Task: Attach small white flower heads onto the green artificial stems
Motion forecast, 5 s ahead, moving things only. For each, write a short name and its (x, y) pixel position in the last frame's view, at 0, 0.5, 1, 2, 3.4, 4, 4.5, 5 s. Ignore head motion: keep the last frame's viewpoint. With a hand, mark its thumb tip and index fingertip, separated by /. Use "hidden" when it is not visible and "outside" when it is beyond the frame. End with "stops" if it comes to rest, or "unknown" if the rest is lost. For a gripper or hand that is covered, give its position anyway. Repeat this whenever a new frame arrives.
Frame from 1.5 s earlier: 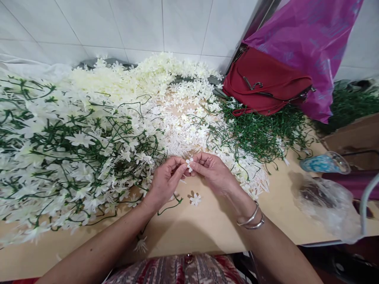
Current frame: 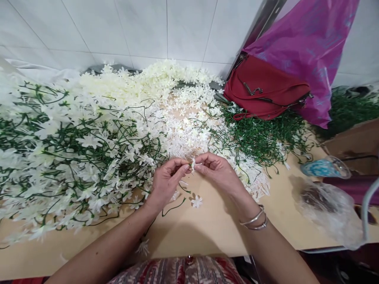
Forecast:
green forked plastic stem: (181, 183) (182, 189) (182, 170) hidden (193, 189) (193, 189) (193, 189) (200, 190)
small white flower head: (197, 202) (197, 202) (197, 202) hidden (191, 164) (195, 166) (196, 163) (213, 155)
left hand: (189, 165)/(189, 165) (190, 169)/(190, 172) (185, 161)/(183, 158) (207, 203)/(204, 195) (192, 164)/(189, 165) (189, 172)/(195, 171) (192, 173)/(195, 166) (202, 190)/(201, 185)
right hand: (194, 166)/(195, 163) (193, 168)/(196, 169) (199, 160)/(201, 159) (209, 155)/(209, 157) (194, 165)/(196, 168) (195, 166)/(196, 163) (198, 164)/(200, 166) (212, 154)/(220, 155)

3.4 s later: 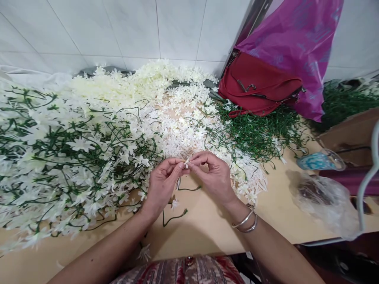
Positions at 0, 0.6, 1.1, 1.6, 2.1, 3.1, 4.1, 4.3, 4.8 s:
green forked plastic stem: (187, 189) (187, 189) (187, 189) (197, 189) (180, 165) (186, 177) (183, 180) (183, 179) (181, 182)
small white flower head: (187, 163) (191, 165) (192, 162) (208, 153) (201, 162) (193, 174) (192, 165) (192, 166) (189, 167)
left hand: (187, 163)/(185, 164) (185, 171)/(191, 170) (188, 172)/(191, 166) (200, 189)/(198, 184) (184, 165)/(184, 167) (191, 170)/(188, 176) (187, 165)/(186, 168) (187, 167)/(187, 169) (187, 166)/(187, 172)
right hand: (190, 164)/(192, 167) (190, 165)/(192, 162) (194, 163)/(196, 165) (208, 153)/(215, 153) (200, 162)/(209, 160) (192, 172)/(200, 168) (192, 167)/(192, 163) (191, 166)/(195, 165) (187, 166)/(191, 167)

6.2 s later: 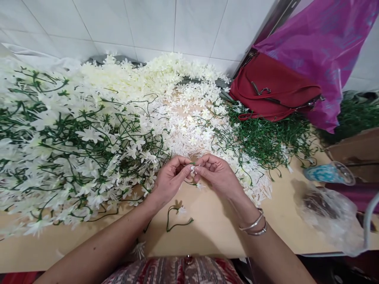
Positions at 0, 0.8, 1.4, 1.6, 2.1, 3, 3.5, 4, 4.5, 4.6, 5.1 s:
small white flower head: (192, 170) (199, 170) (191, 163) (190, 161) (200, 161) hidden hidden hidden hidden hidden hidden
left hand: (195, 166)/(191, 166) (195, 172)/(200, 166) (191, 161)/(188, 163) (191, 161)/(189, 162) (188, 164)/(187, 159) (191, 164)/(188, 163) (190, 163)/(191, 166) (190, 165)/(191, 169) stops
right hand: (193, 169)/(196, 167) (198, 174)/(190, 154) (192, 169)/(192, 161) (192, 165)/(192, 165) (199, 163)/(204, 162) (195, 165)/(191, 163) (201, 163)/(201, 162) (198, 166)/(196, 168) (194, 164)/(196, 165) stops

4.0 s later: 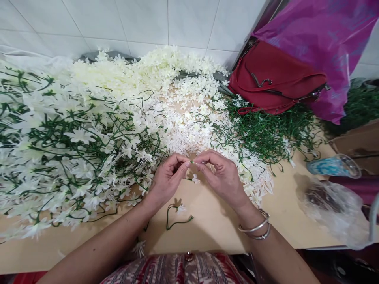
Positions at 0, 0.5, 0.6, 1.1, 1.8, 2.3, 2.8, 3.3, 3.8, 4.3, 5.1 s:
left hand: (189, 163)/(189, 166) (189, 161)/(190, 167) (189, 162)/(190, 167) (190, 162)/(189, 168) (186, 158)/(187, 153) (165, 155)/(131, 117) unknown
right hand: (196, 163)/(194, 165) (192, 162)/(194, 163) (192, 162)/(195, 163) (191, 163)/(194, 164) (203, 150)/(204, 147) (204, 152)/(202, 151) (199, 157)/(194, 157) (192, 159)/(192, 163) (193, 160)/(192, 165) (207, 150)/(202, 151) (202, 132)/(200, 132)

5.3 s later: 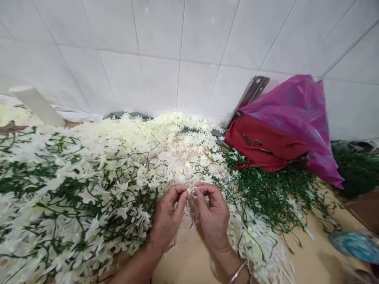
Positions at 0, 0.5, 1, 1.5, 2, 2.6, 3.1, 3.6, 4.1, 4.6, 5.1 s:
small white flower head: (192, 192) (189, 189) (195, 194) (200, 189) (238, 180) (228, 183) (197, 202) (189, 224) (194, 228) (198, 221) (194, 227)
green forked plastic stem: hidden hidden hidden hidden hidden (213, 182) (178, 218) (183, 218) (183, 223) (183, 229) (185, 232)
left hand: (187, 193)/(189, 192) (187, 189)/(186, 189) (189, 196)/(193, 193) (190, 198)/(193, 190) (209, 184)/(209, 188) (206, 191)/(204, 185) (178, 226)/(183, 201) (177, 227)/(188, 209) (184, 228)/(193, 222) (180, 219)/(182, 213) (183, 224)/(183, 221)
right hand: (199, 191)/(198, 191) (194, 195)/(195, 196) (195, 195)/(196, 193) (205, 190)/(205, 191) (238, 179)/(239, 180) (228, 182)/(229, 182) (195, 209)/(202, 205) (185, 227)/(192, 228) (194, 229)/(200, 227) (198, 221)/(201, 220) (193, 227)/(196, 226)

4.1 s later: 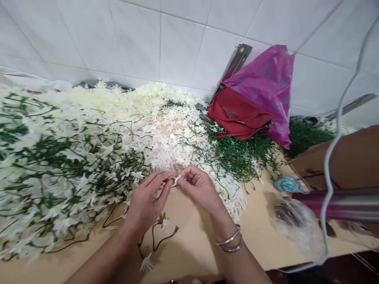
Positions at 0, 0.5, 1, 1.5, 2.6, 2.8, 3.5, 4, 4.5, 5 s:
green forked plastic stem: (167, 178) (167, 182) (169, 183) (169, 187) (167, 191) (167, 190) (162, 179) (163, 179) (161, 177) (164, 176)
left hand: (169, 181)/(176, 176) (164, 175)/(167, 172) (167, 177)/(167, 177) (170, 181)/(170, 183) (169, 178)/(169, 180) (169, 179)/(169, 182) (156, 171)/(152, 159) (172, 180)/(164, 168) (170, 179)/(161, 166) (172, 179)/(165, 166)
right hand: (176, 180)/(181, 179) (179, 174)/(183, 175) (176, 178)/(178, 179) (172, 180)/(176, 181) (171, 180)/(173, 175) (170, 179)/(174, 180) (170, 185)/(169, 186) (183, 172)/(183, 168) (171, 184)/(174, 183) (183, 172)/(185, 163)

